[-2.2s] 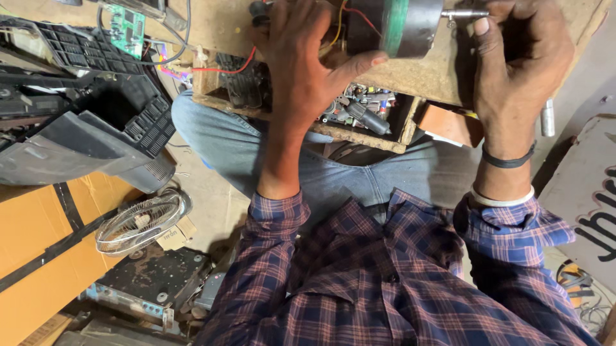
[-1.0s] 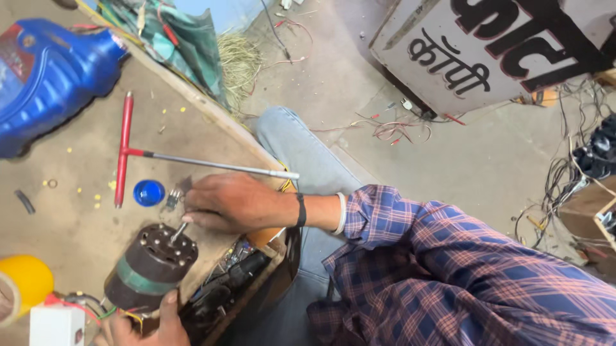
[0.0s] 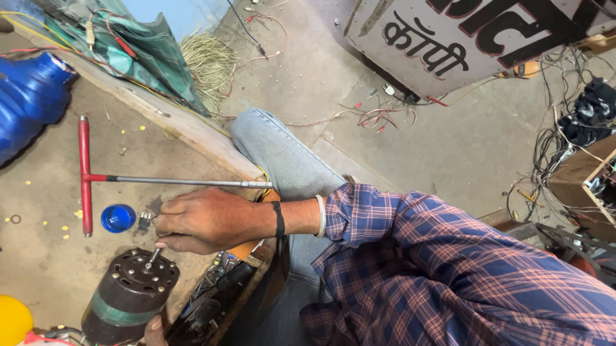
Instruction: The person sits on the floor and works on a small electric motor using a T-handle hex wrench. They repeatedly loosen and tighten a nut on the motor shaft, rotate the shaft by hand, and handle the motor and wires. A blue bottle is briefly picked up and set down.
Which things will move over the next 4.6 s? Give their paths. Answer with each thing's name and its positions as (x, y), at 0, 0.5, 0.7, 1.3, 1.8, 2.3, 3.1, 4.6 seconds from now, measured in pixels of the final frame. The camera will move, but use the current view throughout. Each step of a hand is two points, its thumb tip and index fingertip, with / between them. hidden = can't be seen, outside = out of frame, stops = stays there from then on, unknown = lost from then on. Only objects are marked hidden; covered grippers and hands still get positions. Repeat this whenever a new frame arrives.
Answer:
black electric motor with green tape band: (131, 297) (133, 298) (133, 299) (134, 298) (147, 286) (145, 278) (150, 269) (153, 268)
left hand: (155, 304)/(119, 310) (158, 308)/(121, 314) (160, 306)/(122, 311) (167, 309)/(126, 314) (188, 298)/(158, 317) (183, 293)/(148, 316) (183, 287)/(141, 310) (186, 285)/(144, 311)
right hand: (163, 251)/(168, 233) (165, 253)/(168, 235) (164, 252)/(167, 235) (171, 254)/(164, 241) (184, 233)/(189, 225) (181, 228)/(183, 221) (183, 228)/(181, 217) (192, 224)/(188, 208)

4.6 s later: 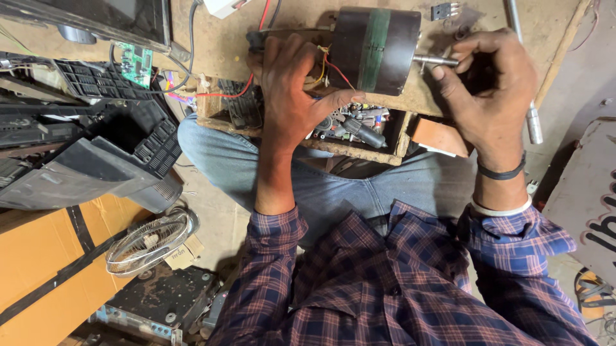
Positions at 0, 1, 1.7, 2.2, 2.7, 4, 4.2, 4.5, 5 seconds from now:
black electric motor with green tape band: (374, 51) (378, 50) (380, 45) (389, 48) (385, 48) (382, 40) (382, 36) (382, 36) (351, 51)
left hand: (364, 96)/(318, 63) (362, 94)/(321, 55) (368, 92)/(323, 50) (359, 80)/(338, 48) (308, 45)/(321, 38) (345, 80)/(348, 65) (347, 75)/(346, 62) (347, 72)/(346, 60) (314, 84)/(312, 69)
right hand: (442, 72)/(464, 60) (457, 50)/(479, 84) (464, 57)/(463, 52) (459, 67)/(459, 56) (451, 61)/(460, 47) (370, 69)/(375, 67) (366, 62)/(374, 61) (368, 59)/(372, 57) (354, 85)/(357, 75)

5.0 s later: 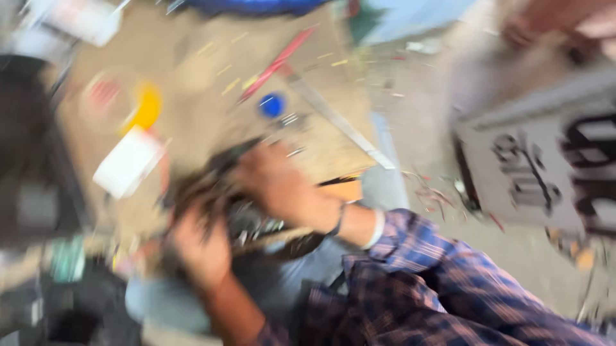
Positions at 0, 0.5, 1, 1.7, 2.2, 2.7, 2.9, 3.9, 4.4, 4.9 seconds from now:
black electric motor with green tape band: (236, 168) (233, 162) (231, 161) (231, 165) (229, 164) (243, 165) (241, 168) (254, 159) stops
left hand: (219, 202)/(214, 192) (210, 184)/(210, 178) (205, 189)/(203, 181) (204, 201)/(201, 197) (201, 199)/(198, 193) (224, 200)/(220, 193) (231, 197)/(226, 190) (242, 187)/(232, 179) (250, 184)/(240, 183) (255, 187)/(240, 182)
right hand: (250, 189)/(248, 181) (234, 205)/(224, 184) (231, 205)/(223, 184) (232, 201)/(231, 190) (230, 200)/(233, 189) (240, 202)/(238, 184) (251, 193)/(250, 180) (257, 174)/(264, 170) (248, 191)/(249, 175) (260, 181)/(265, 178)

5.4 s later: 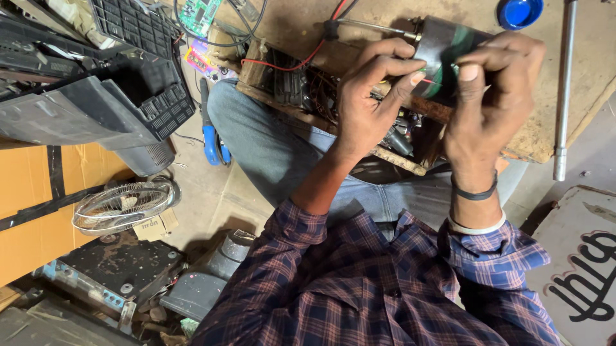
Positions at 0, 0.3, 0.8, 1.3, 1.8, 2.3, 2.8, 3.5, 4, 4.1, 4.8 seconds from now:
black electric motor with green tape band: (452, 56) (453, 52) (455, 50) (456, 52) (425, 55) (429, 49) (422, 48) (423, 60) (436, 65) (431, 68) (445, 72)
left hand: (419, 77)/(418, 63) (418, 76)/(416, 64) (418, 79)/(417, 63) (417, 78)/(415, 63) (371, 76)/(367, 67) (375, 70)/(370, 69) (372, 70)/(369, 65) (396, 73)/(382, 52) (407, 78)/(384, 44) (405, 79)/(381, 45) (435, 85)/(419, 50)
right hand: (455, 62)/(465, 62) (429, 73)/(441, 64) (430, 68)/(441, 68) (421, 74)/(438, 63) (400, 88)/(420, 70) (394, 80)/(410, 62) (389, 83)/(403, 70) (455, 106)/(499, 73) (478, 108)/(496, 89) (476, 109)/(489, 94) (503, 99)/(498, 110)

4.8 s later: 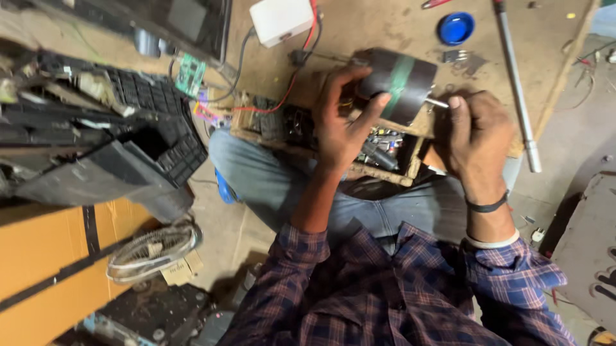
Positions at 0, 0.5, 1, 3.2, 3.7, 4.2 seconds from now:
black electric motor with green tape band: (397, 85) (397, 83) (399, 81) (368, 88) (394, 93) (398, 94)
left hand: (387, 97)/(366, 72) (385, 92)/(364, 70) (389, 92)/(366, 67) (338, 94)/(313, 71) unknown
right hand: (455, 98)/(456, 108) (433, 110)/(451, 101) (433, 104)/(446, 88) (432, 125)/(434, 118) (433, 119)/(431, 120) (438, 119)/(438, 122)

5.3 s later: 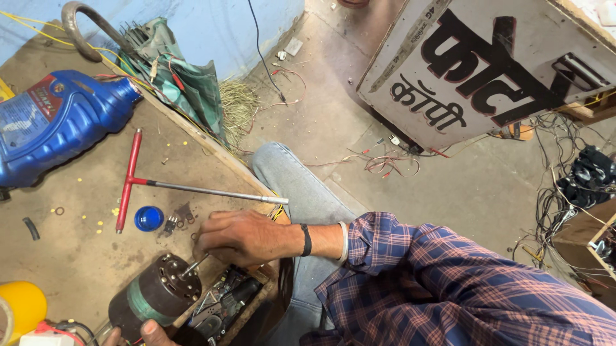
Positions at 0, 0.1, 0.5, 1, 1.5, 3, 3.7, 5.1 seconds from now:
right hand: (213, 260)/(196, 254) (213, 260)/(194, 250) (202, 265)/(203, 252) (210, 262)/(200, 252) (204, 259)/(196, 252) (206, 263)/(216, 250) (204, 267)/(214, 254) (214, 263)/(209, 254)

